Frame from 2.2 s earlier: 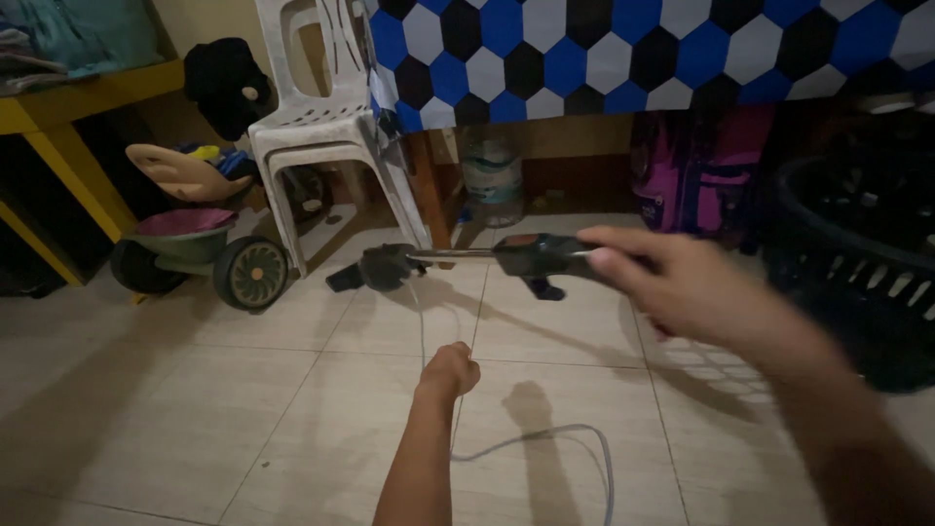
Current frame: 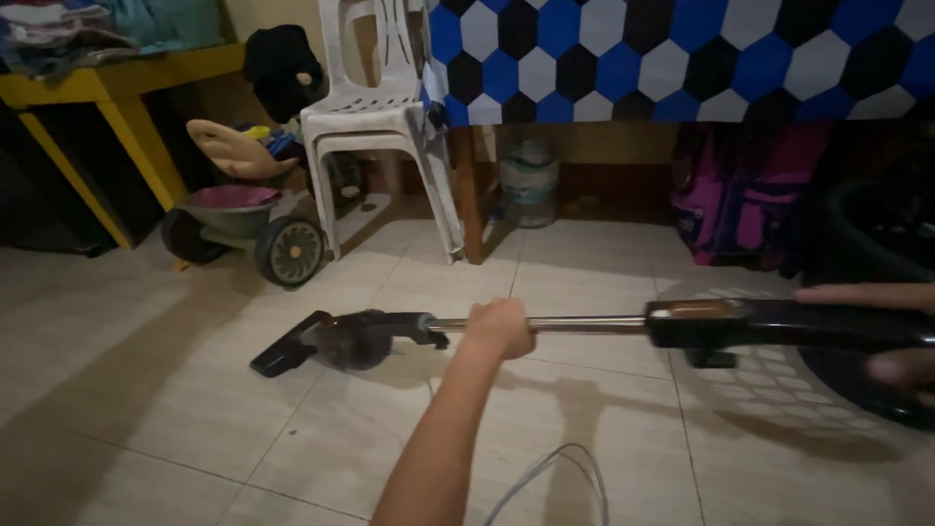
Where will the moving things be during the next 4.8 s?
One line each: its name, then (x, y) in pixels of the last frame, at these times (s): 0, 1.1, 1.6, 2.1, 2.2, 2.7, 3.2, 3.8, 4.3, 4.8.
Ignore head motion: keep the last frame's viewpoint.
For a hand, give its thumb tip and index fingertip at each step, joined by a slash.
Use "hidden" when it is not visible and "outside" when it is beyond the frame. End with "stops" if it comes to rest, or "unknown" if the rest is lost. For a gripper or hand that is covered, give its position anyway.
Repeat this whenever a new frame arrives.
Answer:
black stick vacuum cleaner: (541, 324) (465, 307) (555, 294) (551, 281) (539, 277) (467, 269) (485, 262) hidden hidden (600, 252)
gray power cord: (548, 459) (539, 469) (539, 469) (539, 469) (539, 469) (539, 469) (439, 374) (488, 339) (514, 341) (592, 318)
left hand: (530, 334)/(518, 328) (440, 330)/(416, 298) (556, 306)/(517, 277) (555, 292)/(526, 255) (537, 286)/(503, 253) (505, 311)/(485, 269) (486, 392)/(481, 377) (496, 367)/(486, 348) (529, 358)/(505, 338) (588, 320)/(581, 322)
right hand: (875, 372)/(815, 299) (649, 338)/(625, 277) (853, 325)/(812, 257) (783, 338)/(779, 287) (734, 341)/(721, 289) (556, 331)/(552, 285) (590, 334)/(582, 270) unknown

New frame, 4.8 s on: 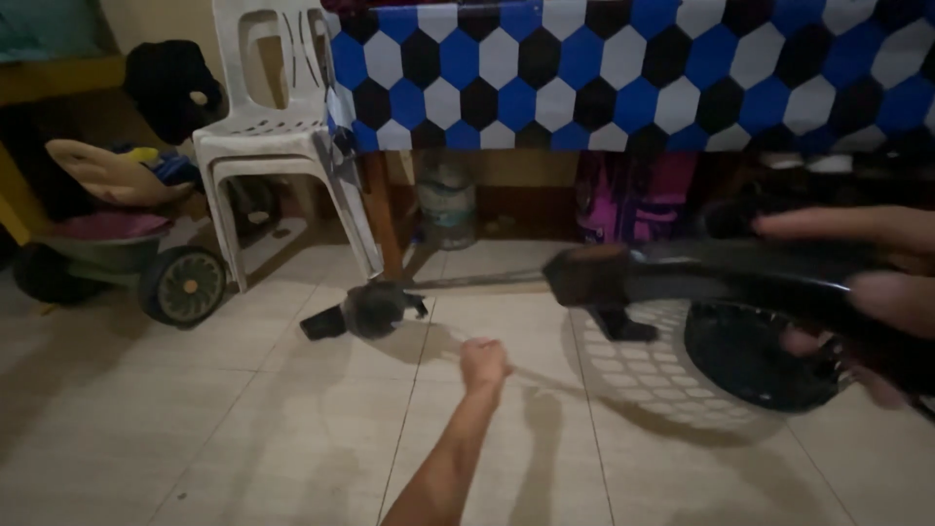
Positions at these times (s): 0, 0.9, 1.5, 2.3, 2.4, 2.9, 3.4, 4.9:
black stick vacuum cleaner: (489, 279) (454, 274) (458, 275) (448, 277) (454, 277) (469, 281) (429, 282) (537, 285)
gray power cord: (475, 348) (615, 383) (559, 467) (609, 409) (610, 403) (582, 388) (538, 427) (544, 339)
left hand: (495, 340)/(489, 343) (585, 334)/(565, 330) (529, 348)/(524, 335) (565, 320)/(503, 251) (581, 329)/(517, 247) (590, 349)/(550, 253) (514, 368)/(457, 259) (532, 345)/(510, 279)
right hand: (836, 278)/(790, 224) (608, 289)/(587, 261) (613, 285)/(595, 258) (632, 284)/(618, 252) (649, 288)/(633, 252) (691, 295)/(668, 265) (578, 327)/(559, 282) unknown

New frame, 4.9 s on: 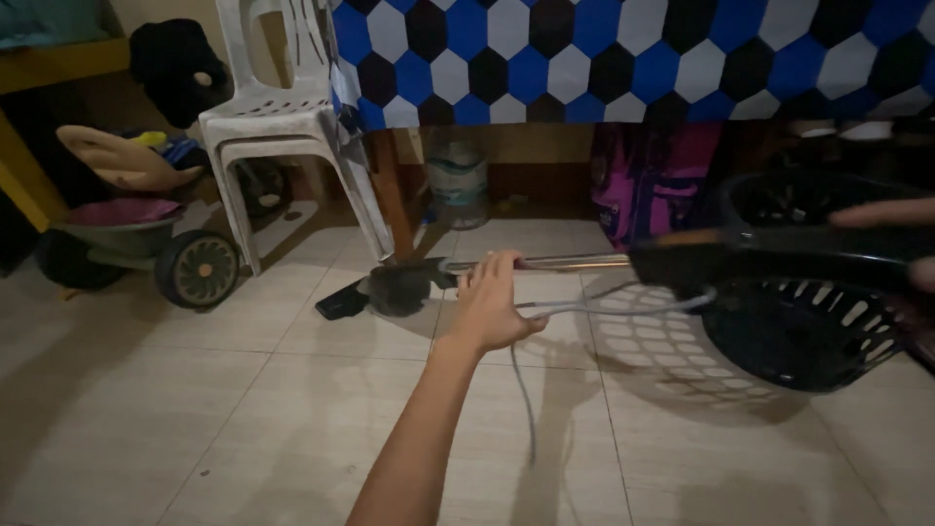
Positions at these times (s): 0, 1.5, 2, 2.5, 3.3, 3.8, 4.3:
black stick vacuum cleaner: (548, 263) (582, 288) (554, 315) (439, 316) (395, 315) (516, 288) hidden
gray power cord: (548, 310) (604, 309) (568, 332) (457, 329) (417, 332) (539, 313) (498, 300)
left hand: (544, 322)/(520, 257) (585, 307)/(565, 282) (554, 323)/(541, 318) (436, 325)/(425, 322) (384, 339)/(370, 309) (487, 308)/(471, 254) (461, 299)/(427, 254)

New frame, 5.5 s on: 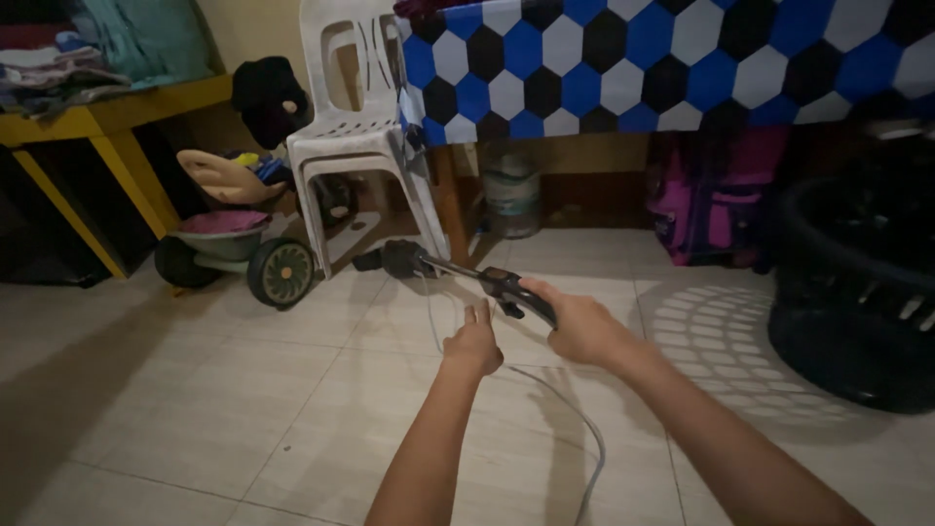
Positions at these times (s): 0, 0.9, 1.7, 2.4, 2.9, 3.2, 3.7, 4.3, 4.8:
black stick vacuum cleaner: (459, 270) (550, 270) (473, 262) (493, 261) (521, 255) (537, 256) (471, 256) (458, 272) (540, 269)
gray power cord: (511, 370) (500, 411) (613, 383) (554, 318) (617, 331) (650, 340) (537, 353) (483, 409) (469, 328)
left hand: (489, 353)/(481, 297) (509, 380)/(491, 374) (602, 309)/(612, 306) (555, 329)/(555, 328) (621, 317)/(583, 326) (585, 275)/(559, 286) (529, 359)/(487, 361) (478, 360)/(471, 340) (478, 362)/(472, 344)
right hand: (565, 331)/(525, 277) (822, 343)/(785, 258) (586, 331)/(564, 265) (608, 320)/(592, 261) (672, 310)/(654, 244) (730, 318)/(701, 250) (561, 326)/(554, 259) (570, 351)/(542, 287) (803, 357)/(730, 266)

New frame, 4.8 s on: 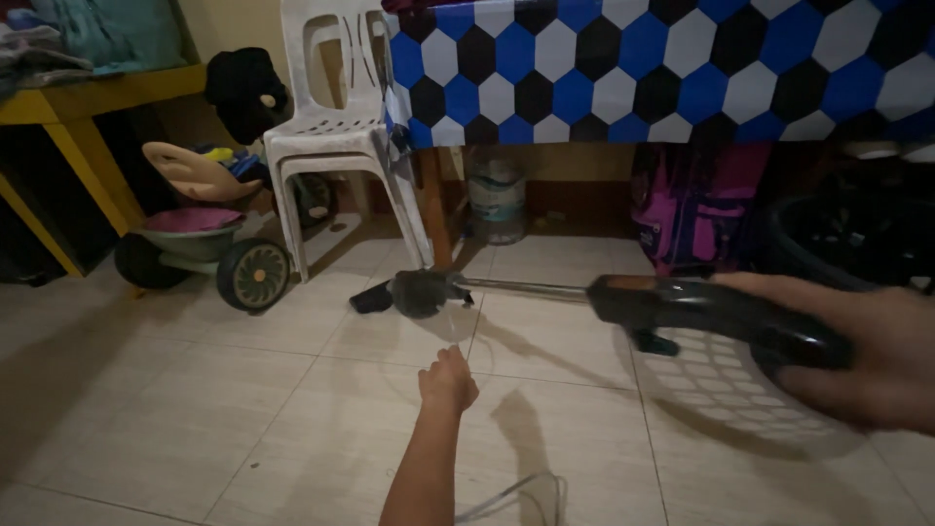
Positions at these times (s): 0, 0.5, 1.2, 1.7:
black stick vacuum cleaner: (529, 286) (492, 288) (444, 290) (507, 295)
gray power cord: (453, 343) (462, 363) (401, 413) (401, 413)
left hand: (461, 378)/(455, 359) (458, 393)/(447, 371) (466, 366)/(448, 327) (500, 319)/(499, 287)

